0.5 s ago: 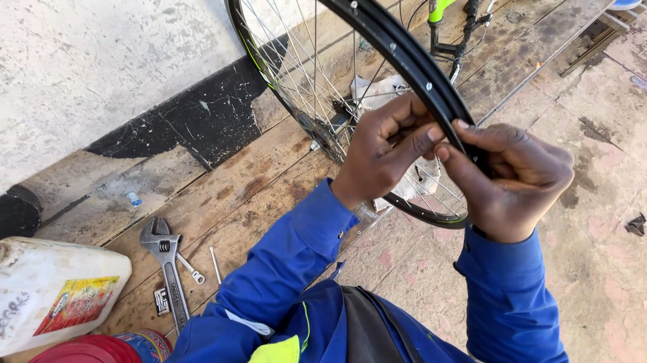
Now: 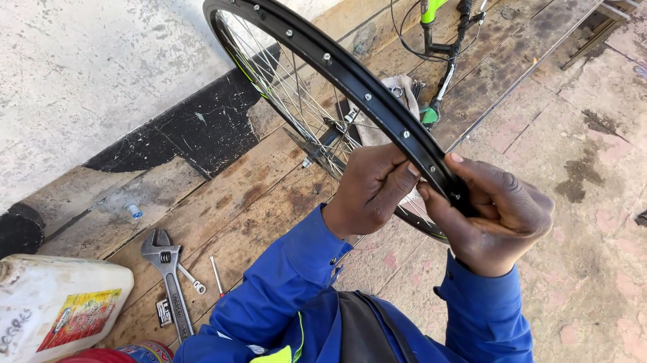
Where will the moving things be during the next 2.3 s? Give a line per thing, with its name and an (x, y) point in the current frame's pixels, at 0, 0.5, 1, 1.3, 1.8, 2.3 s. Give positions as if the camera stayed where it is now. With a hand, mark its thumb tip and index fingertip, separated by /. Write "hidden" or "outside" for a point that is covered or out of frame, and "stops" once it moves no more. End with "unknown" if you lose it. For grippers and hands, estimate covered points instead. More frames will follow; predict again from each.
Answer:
left hand: (416, 168)/(435, 169) (409, 180)/(429, 186) (417, 179)/(429, 186) (419, 180)/(434, 184) (414, 172)/(429, 185) (414, 181)/(435, 184)
right hand: (422, 184)/(455, 160) (417, 203)/(450, 178) (416, 202)/(452, 175) (416, 196)/(451, 170) (409, 200)/(444, 174) (413, 199)/(446, 172)

